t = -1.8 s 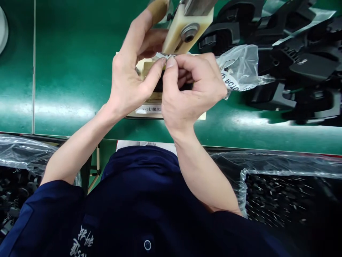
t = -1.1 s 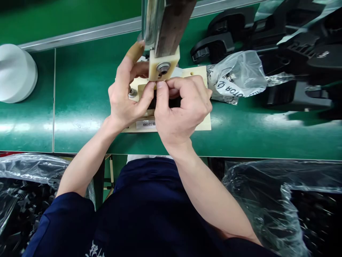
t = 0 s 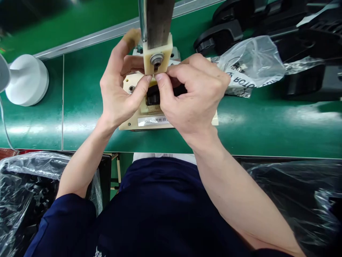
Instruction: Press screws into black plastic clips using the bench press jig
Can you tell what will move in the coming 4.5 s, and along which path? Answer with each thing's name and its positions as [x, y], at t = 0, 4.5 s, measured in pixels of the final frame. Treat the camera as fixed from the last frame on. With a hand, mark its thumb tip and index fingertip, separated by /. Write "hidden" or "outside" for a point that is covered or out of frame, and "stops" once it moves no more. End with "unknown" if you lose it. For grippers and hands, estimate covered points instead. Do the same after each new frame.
left hand: [157, 77]/[137, 26] [108, 107]/[107, 101]
right hand: [159, 70]/[159, 81] [200, 78]/[184, 62]

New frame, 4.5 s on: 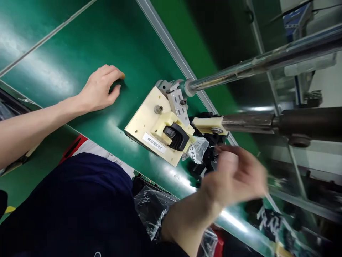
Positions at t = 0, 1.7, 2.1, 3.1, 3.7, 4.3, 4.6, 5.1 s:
black plastic clip: [176, 136] [280, 251] hidden hidden hidden hidden hidden hidden
small crumpled bag of metal fasteners: [197, 149] [197, 149] [197, 149] [184, 174] [185, 176] [186, 179] [191, 179] [198, 181]
labelled Rotor Clip zip bag: hidden [233, 157] [233, 157] [233, 157] [233, 157] [214, 148] [226, 153] [257, 157]
black plastic clip with oval face: hidden [224, 167] [224, 167] [224, 167] [228, 160] [229, 178] stops
black plastic clip: hidden [237, 141] [237, 141] [237, 141] [237, 141] [237, 141] [237, 141] [230, 154]
left hand: [121, 87]/[124, 79] [157, 193]/[190, 188] [163, 189]/[188, 192] [175, 179]/[194, 186] [185, 185]/[194, 186] [196, 194]/[197, 193] [201, 195]/[199, 195] [209, 202]/[217, 209]
right hand: [207, 151]/[207, 133] [268, 243]/[269, 225] [252, 221]/[242, 195] [201, 202]/[200, 196] [212, 152]/[223, 149] [230, 142]/[228, 136] [245, 149]/[239, 144] [276, 156]/[272, 151]

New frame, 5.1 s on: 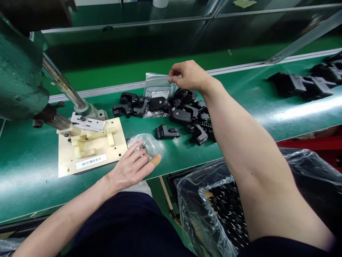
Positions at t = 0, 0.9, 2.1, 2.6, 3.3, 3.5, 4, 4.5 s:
small crumpled bag of metal fasteners: [144, 148] [153, 133] [149, 138] stops
labelled Rotor Clip zip bag: [159, 93] [179, 61] [225, 201] outside [126, 204] [122, 196] [78, 213] [97, 245]
black plastic clip: [158, 104] [165, 109] stops
left hand: [146, 159]/[158, 157] [158, 144]/[168, 140] [139, 192]/[144, 178] [150, 182]/[143, 150] [120, 156]/[119, 142] [112, 151]/[108, 138] [112, 181]/[101, 146] [108, 193]/[76, 153]
right hand: [171, 79]/[169, 78] [202, 37]/[198, 36] [242, 188]/[248, 183] [196, 203]/[194, 187] [143, 190]/[156, 189] [138, 184]/[150, 180] [86, 232]/[117, 212] [121, 188]/[136, 196]

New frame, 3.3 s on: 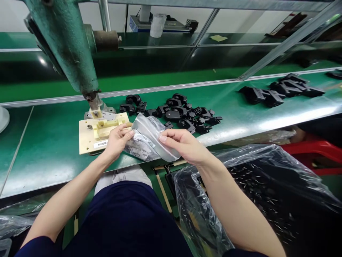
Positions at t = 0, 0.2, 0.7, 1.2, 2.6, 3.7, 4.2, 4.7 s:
labelled Rotor Clip zip bag: [150, 139] [148, 137] [129, 141] [140, 150] [160, 164] [150, 159] [162, 154] [147, 117]
left hand: [137, 129]/[133, 125] [130, 128]/[126, 122] [135, 140]/[123, 123] [133, 146]/[112, 122] [150, 149]/[135, 120] [123, 156]/[121, 136] unknown
right hand: [157, 138]/[163, 146] [154, 134]/[159, 140] [126, 159]/[139, 158] [143, 139]/[150, 150] [179, 152]/[182, 167] [158, 173]/[159, 175] [158, 171]/[158, 178] [172, 121]/[162, 118]

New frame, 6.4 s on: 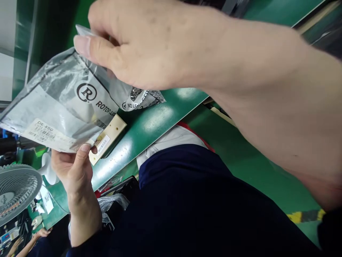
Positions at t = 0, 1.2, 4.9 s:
labelled Rotor Clip zip bag: [61, 104] [67, 102] [83, 94]
left hand: [91, 141]/[72, 134] [87, 139]/[60, 124] unknown
right hand: [76, 56]/[112, 50] [103, 70]/[110, 74] [111, 63]/[137, 66]

